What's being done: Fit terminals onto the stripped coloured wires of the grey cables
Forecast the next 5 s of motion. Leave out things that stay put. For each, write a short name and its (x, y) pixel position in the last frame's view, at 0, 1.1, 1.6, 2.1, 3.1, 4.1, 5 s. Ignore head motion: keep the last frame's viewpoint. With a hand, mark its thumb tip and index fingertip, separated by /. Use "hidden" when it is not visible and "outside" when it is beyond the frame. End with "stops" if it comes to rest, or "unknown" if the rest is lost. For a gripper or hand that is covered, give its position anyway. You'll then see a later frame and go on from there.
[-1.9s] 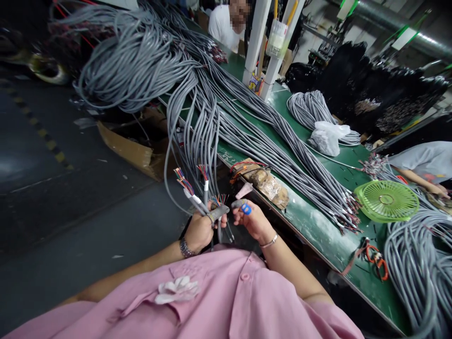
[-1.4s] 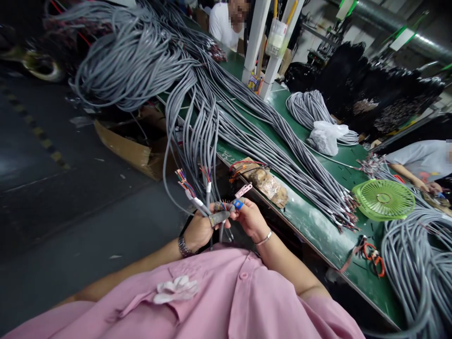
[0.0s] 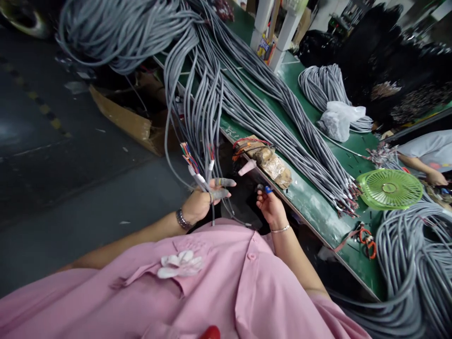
bunch of grey cables with stripped coloured wires: (206, 186) (154, 198) (155, 187) (190, 194) (153, 206) (216, 191) (214, 188)
left hand: (229, 193)/(233, 184) (174, 201)/(184, 195) (180, 198)/(186, 195) (214, 209)/(215, 213) (184, 202)/(189, 205) (237, 201)/(232, 208) (233, 199)/(229, 202)
right hand: (266, 187)/(262, 189) (243, 204)/(242, 204) (210, 187)/(209, 189) (214, 202)/(216, 200) (248, 209)/(249, 209) (235, 193)/(238, 192) (234, 192)/(235, 191)

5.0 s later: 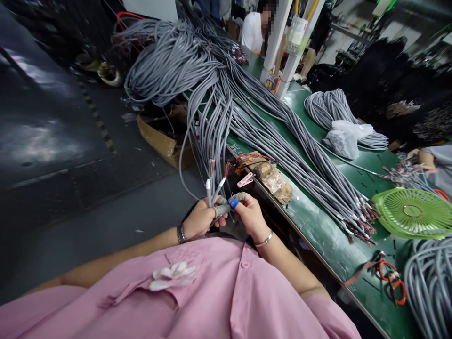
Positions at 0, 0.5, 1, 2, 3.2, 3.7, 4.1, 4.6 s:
bunch of grey cables with stripped coloured wires: (212, 197) (210, 196) (207, 189) (222, 180) (220, 183) (219, 183) (216, 184) (213, 184)
left hand: (229, 209)/(226, 212) (230, 208)/(226, 212) (226, 202)/(221, 208) (232, 197)/(231, 200) (236, 196)/(233, 200) (234, 195)/(231, 199) (233, 198)/(229, 201) (231, 194)/(229, 198)
right hand: (230, 201)/(232, 201) (232, 200)/(234, 203) (256, 189)/(246, 192) (254, 175)/(245, 179) (255, 173)/(244, 178) (255, 174)/(246, 179) (260, 176)/(243, 178) (255, 177)/(243, 179)

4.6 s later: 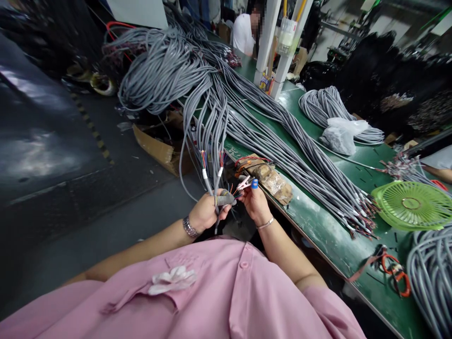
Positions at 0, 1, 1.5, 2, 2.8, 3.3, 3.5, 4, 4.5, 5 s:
bunch of grey cables with stripped coloured wires: (213, 190) (210, 194) (211, 193) (210, 195) (212, 194) (209, 200) (214, 205) (209, 201) stops
left hand: (232, 199)/(230, 203) (231, 200)/(230, 204) (232, 199)/(230, 202) (231, 201)/(228, 205) (232, 199)/(229, 203) (229, 204)/(226, 207) (233, 210)/(228, 213) (230, 205)/(227, 210) (229, 205)/(226, 209) (228, 201)/(225, 206)
right hand: (255, 180)/(243, 183) (254, 179)/(243, 181) (256, 178)/(242, 182) (257, 178)/(243, 183) (252, 178)/(245, 181) (240, 199)/(236, 199) (233, 204)/(235, 203) (233, 201)/(234, 202) stops

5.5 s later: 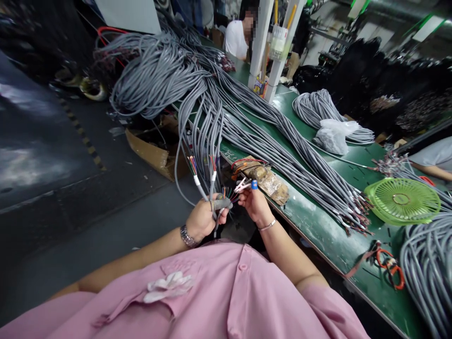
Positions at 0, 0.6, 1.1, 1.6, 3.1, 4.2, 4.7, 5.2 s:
bunch of grey cables with stripped coloured wires: (208, 194) (214, 191) (211, 195) (212, 192) (212, 192) (210, 193) (204, 203) (211, 205)
left hand: (229, 201)/(226, 205) (233, 200)/(230, 204) (231, 202)/(228, 207) (232, 200)/(229, 204) (231, 199)/(229, 204) (231, 198)/(228, 202) (226, 204)/(223, 208) (231, 212)/(228, 214)
right hand: (253, 181)/(241, 187) (251, 179)/(239, 183) (254, 180)/(240, 185) (251, 180)/(241, 185) (252, 179)/(241, 184) (250, 180)/(242, 183) (242, 195)/(233, 199) (230, 204)/(230, 204)

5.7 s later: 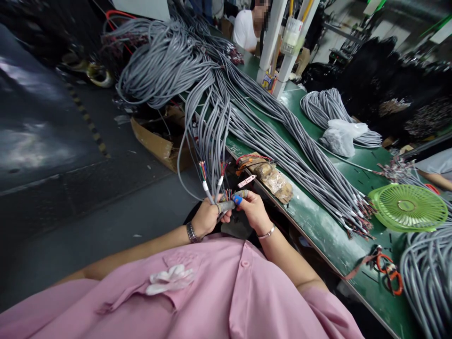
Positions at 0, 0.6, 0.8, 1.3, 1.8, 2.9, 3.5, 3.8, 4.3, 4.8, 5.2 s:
bunch of grey cables with stripped coloured wires: (213, 197) (206, 191) (210, 188) (216, 185) (216, 187) (212, 188) (212, 186) (214, 186) (210, 192) (216, 199) (210, 193)
left hand: (233, 203)/(230, 208) (229, 198)/(226, 202) (232, 195)/(229, 200) (235, 193)/(233, 198) (234, 197)/(230, 202) (231, 194)/(230, 198) (232, 191)/(230, 196) (234, 192)/(231, 196) (231, 197)/(228, 201) (234, 206)/(231, 208) (230, 198)/(228, 202)
right hand: (235, 197)/(235, 198) (257, 184)/(248, 189) (254, 180)/(244, 184) (256, 177)/(246, 181) (258, 177)/(246, 181) (258, 177)/(245, 181) (257, 179)/(242, 182) (255, 175)/(247, 182) (251, 189)/(240, 191) (235, 197)/(235, 198) (247, 189)/(245, 193)

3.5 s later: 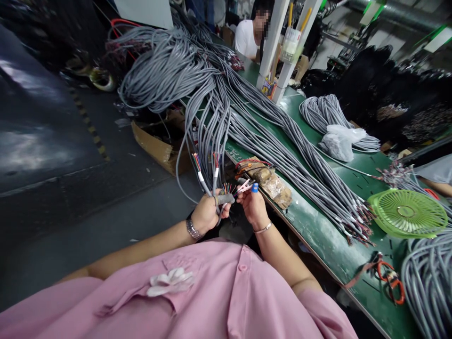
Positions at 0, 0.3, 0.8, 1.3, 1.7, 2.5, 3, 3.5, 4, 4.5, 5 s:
bunch of grey cables with stripped coloured wires: (210, 191) (212, 191) (208, 197) (214, 204) (208, 199) (213, 191) (210, 194) (216, 188) (215, 190) (210, 202) (190, 217)
left hand: (231, 196)/(228, 201) (232, 197)/(229, 201) (229, 202)/(226, 207) (233, 211)/(229, 213) (228, 203)/(226, 207) (232, 197)/(228, 200) (229, 202)/(225, 208) (233, 199)/(230, 202) (231, 200)/(228, 205) (228, 205)/(233, 210) (214, 210)/(220, 212)
right hand: (255, 183)/(241, 187) (254, 180)/(245, 186) (250, 194)/(238, 196) (234, 202)/(234, 203) (246, 195)/(244, 198) (254, 179)/(246, 184) (252, 184)/(244, 186) (256, 181)/(242, 184) (261, 182)/(245, 187) (261, 197)/(251, 200) (261, 217)/(255, 214)

